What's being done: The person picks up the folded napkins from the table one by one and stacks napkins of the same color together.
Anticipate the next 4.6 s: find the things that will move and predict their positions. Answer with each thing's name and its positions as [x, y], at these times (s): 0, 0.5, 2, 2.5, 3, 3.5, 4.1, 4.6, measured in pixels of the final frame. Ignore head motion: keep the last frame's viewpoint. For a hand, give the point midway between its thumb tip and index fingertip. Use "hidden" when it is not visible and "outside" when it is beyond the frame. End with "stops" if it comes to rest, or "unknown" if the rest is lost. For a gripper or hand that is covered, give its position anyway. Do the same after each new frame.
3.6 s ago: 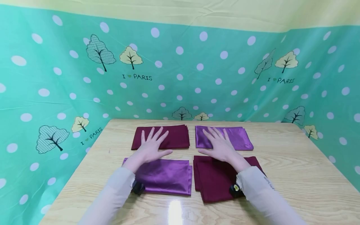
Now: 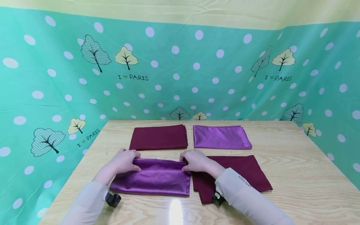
purple satin napkin: [153, 177] [153, 177] [156, 166] [156, 159] [157, 154] [160, 149] [166, 145] [174, 141]
left hand: [136, 168] [134, 167] [129, 158] [129, 153] [129, 148] [131, 143] [138, 138] [147, 135]
right hand: [179, 168] [179, 167] [180, 152] [181, 147] [183, 143] [186, 139] [191, 134] [200, 130]

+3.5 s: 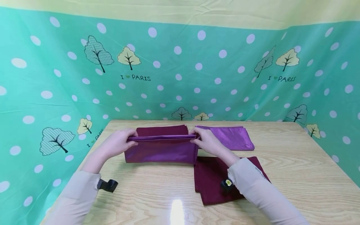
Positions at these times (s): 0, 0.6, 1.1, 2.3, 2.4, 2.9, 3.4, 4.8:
purple satin napkin: [161, 149] [167, 145] [176, 141] [197, 141] [199, 140] [203, 138] [211, 137] [221, 134]
left hand: [134, 143] [140, 138] [149, 135] [170, 135] [172, 135] [177, 133] [182, 132] [195, 125]
right hand: [188, 139] [193, 134] [202, 130] [223, 130] [225, 129] [229, 126] [236, 123] [248, 122]

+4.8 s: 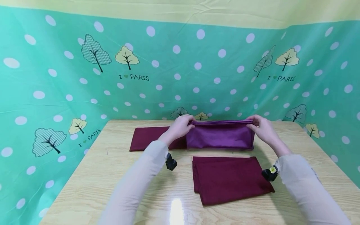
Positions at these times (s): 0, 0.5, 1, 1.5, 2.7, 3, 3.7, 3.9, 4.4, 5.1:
left hand: [194, 125] [197, 123] [199, 123] [200, 121] [200, 123] [199, 124] [195, 125] [194, 125] [193, 127] [193, 137]
right hand: [247, 122] [249, 122] [250, 123] [249, 122] [244, 124] [245, 124] [248, 129] [250, 128] [252, 135] [253, 145]

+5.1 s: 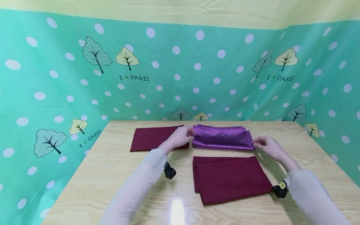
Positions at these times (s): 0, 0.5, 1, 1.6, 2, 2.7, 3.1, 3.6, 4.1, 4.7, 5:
left hand: [193, 137] [194, 149] [196, 160] [197, 169] [197, 168] [197, 162] stops
right hand: [253, 144] [250, 152] [249, 158] [247, 161] stops

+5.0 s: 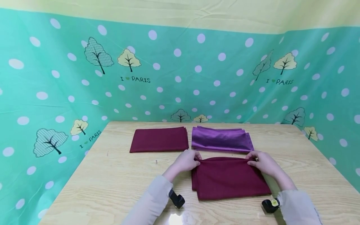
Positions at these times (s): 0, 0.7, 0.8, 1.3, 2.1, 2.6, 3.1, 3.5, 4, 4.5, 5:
burgundy napkin: [229, 178] [223, 172] [221, 171] [216, 167] [202, 160] [196, 156] [186, 153] [180, 151] [171, 149] [166, 147] [161, 142]
left hand: [199, 163] [192, 158] [191, 157] [185, 153] [174, 146] [166, 142] [157, 139] [151, 137] [143, 135] [136, 134] [130, 130]
right hand: [246, 163] [243, 154] [242, 153] [238, 151] [227, 147] [218, 144] [209, 142] [202, 141] [193, 140] [188, 134] [182, 130]

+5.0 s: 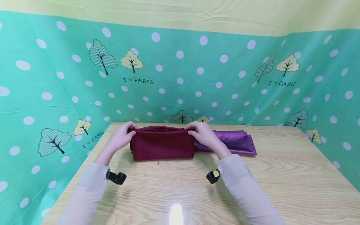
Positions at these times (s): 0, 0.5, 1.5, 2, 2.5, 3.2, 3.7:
left hand: [132, 131] [130, 128] [131, 125] [134, 124] [135, 124] stops
right hand: [184, 131] [180, 128] [178, 124] [179, 123] [179, 123] [181, 125] [180, 128]

